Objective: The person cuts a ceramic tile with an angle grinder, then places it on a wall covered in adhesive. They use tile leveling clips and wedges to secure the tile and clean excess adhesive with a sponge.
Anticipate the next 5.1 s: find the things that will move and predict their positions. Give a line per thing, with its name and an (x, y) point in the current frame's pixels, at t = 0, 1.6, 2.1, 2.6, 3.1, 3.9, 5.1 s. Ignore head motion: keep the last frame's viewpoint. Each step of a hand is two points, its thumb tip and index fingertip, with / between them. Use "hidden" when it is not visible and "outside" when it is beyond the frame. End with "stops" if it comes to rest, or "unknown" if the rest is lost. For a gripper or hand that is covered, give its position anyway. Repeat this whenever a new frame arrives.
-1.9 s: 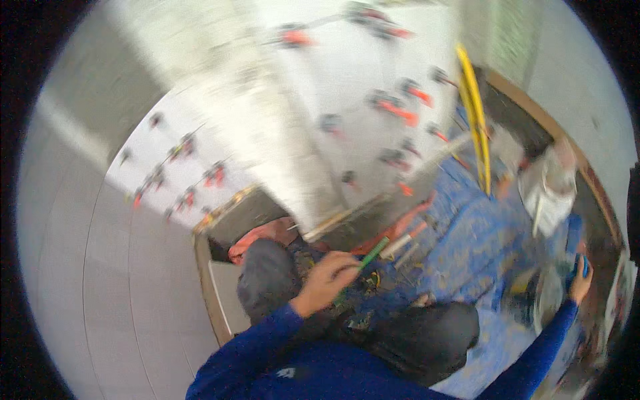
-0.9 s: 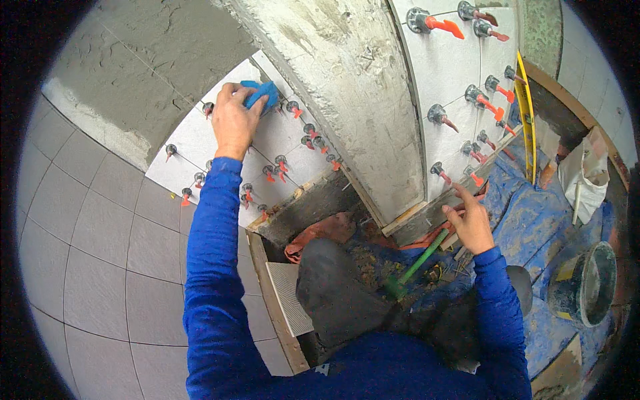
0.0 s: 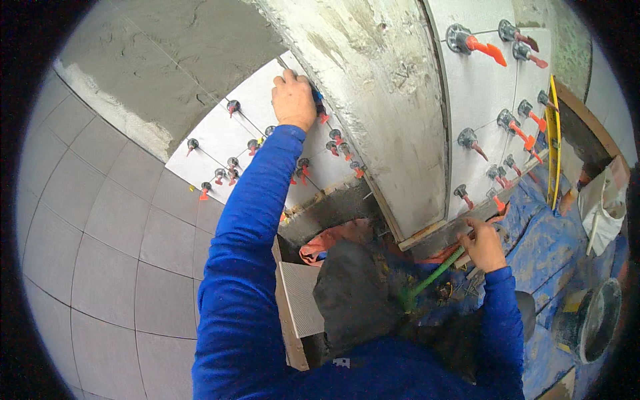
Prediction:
blue sponge: (317, 99) (256, 80) (286, 84) (307, 90) (296, 74) (231, 60) (256, 41)
left hand: (303, 93)/(301, 86) (238, 82)/(251, 74) (294, 87)/(293, 86) (316, 105)/(296, 102) (284, 90)/(281, 86) (247, 53)/(235, 58) (270, 48)/(254, 49)

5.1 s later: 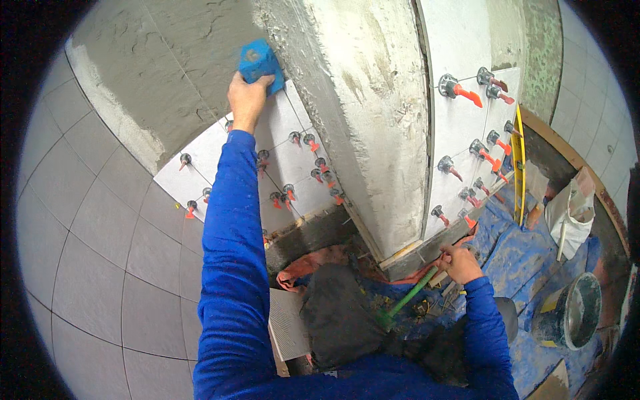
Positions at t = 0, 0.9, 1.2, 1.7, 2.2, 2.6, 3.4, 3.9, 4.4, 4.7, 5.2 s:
blue sponge: (260, 66) (257, 73) (256, 145) (401, 257) (596, 298) (575, 311) (575, 311) (575, 311) hidden hidden hidden
left hand: (272, 75)/(256, 73) (261, 82)/(248, 80) (267, 159)/(253, 142) (407, 283)/(411, 256) (353, 247)/(349, 237) (267, 88)/(262, 85) (285, 78)/(276, 75) (285, 77)/(275, 75) (282, 77)/(275, 75) (263, 70)/(257, 71) (297, 199)/(297, 206)
right hand: (440, 263)/(444, 250) (440, 261)/(442, 247) (442, 257)/(444, 245) (412, 286)/(412, 280) (578, 308)/(591, 299) (531, 209)/(538, 204) (498, 203)/(503, 197) (497, 202)/(501, 197) (500, 203)/(504, 198) (499, 203)/(503, 198) (512, 221)/(511, 208)

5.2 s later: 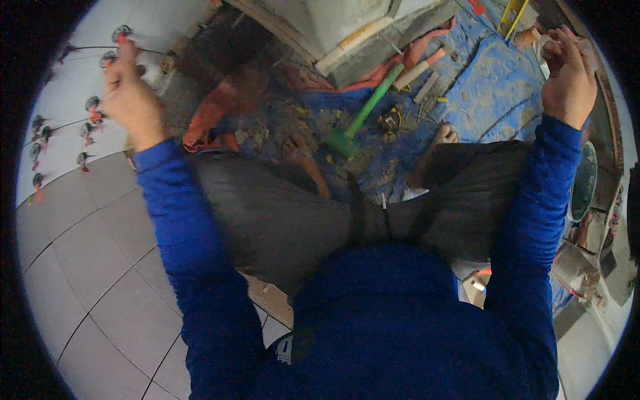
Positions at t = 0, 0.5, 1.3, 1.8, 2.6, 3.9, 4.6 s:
left hand: (127, 43)/(138, 51) (126, 68)/(129, 53) (176, 64)/(170, 57) (176, 81)/(198, 56) unknown
right hand: (553, 45)/(552, 28) (393, 102)/(390, 89) (319, 141)/(323, 132) (194, 97)/(183, 80) unknown

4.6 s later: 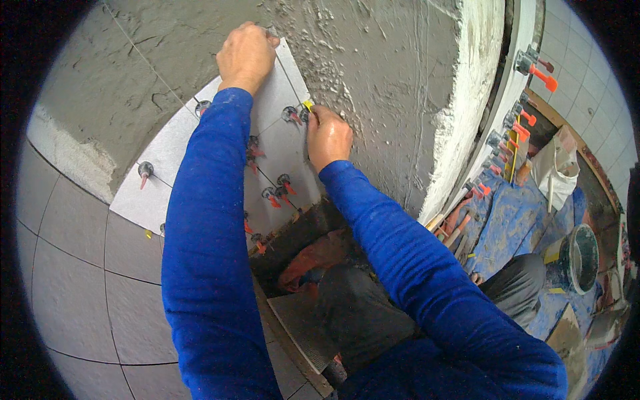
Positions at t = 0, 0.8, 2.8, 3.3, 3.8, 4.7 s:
small yellow plastic spacer: (308, 104) (308, 109) (332, 190) (413, 269) (418, 266) (431, 265)
left hand: (276, 39)/(263, 39) (254, 52)/(251, 47) (295, 189)/(284, 173) (414, 272)/(407, 263) (416, 270)/(411, 259) (430, 268)/(430, 265)
right hand: (312, 116)/(315, 112) (416, 279)/(412, 272) (474, 238)/(475, 231) (419, 277)/(418, 272) (423, 274)/(422, 271) (436, 266)/(437, 264)

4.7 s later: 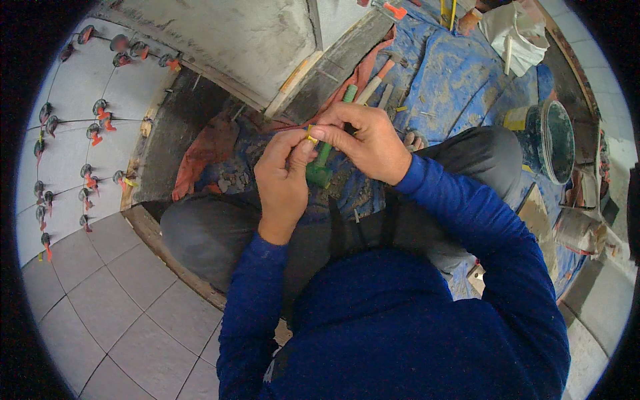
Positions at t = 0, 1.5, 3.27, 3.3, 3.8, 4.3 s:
left hand: (309, 139)/(310, 134) (296, 144)/(300, 144) unknown
right hand: (316, 135)/(320, 130) (310, 146)/(315, 139) unknown

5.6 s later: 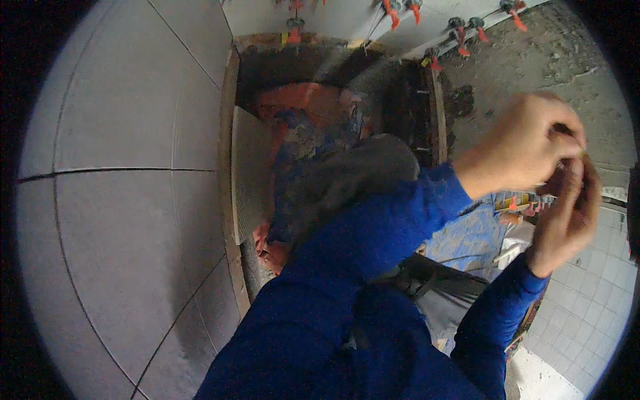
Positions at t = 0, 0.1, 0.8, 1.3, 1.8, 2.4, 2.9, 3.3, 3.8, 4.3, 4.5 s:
small yellow plastic spacer: hidden hidden (476, 254) (444, 253) (399, 199) hidden hidden hidden hidden hidden hidden
small tan wooden shim: hidden hidden hidden hidden (352, 70) (508, 88) (547, 42) (537, 16) (519, 8) stops
left hand: (572, 149)/(572, 144) (582, 180)/(583, 176) (325, 122)/(321, 118) (302, 139)/(300, 130) (344, 79)/(348, 68) (517, 74)/(510, 61) unknown
right hand: (574, 164)/(573, 152) (587, 196)/(593, 183) (477, 260)/(479, 258) (449, 261)/(451, 258) (402, 207)/(408, 198) (504, 105)/(496, 103) (552, 65)/(545, 61) (532, 26)/(539, 30) (509, 13)/(517, 13) stops

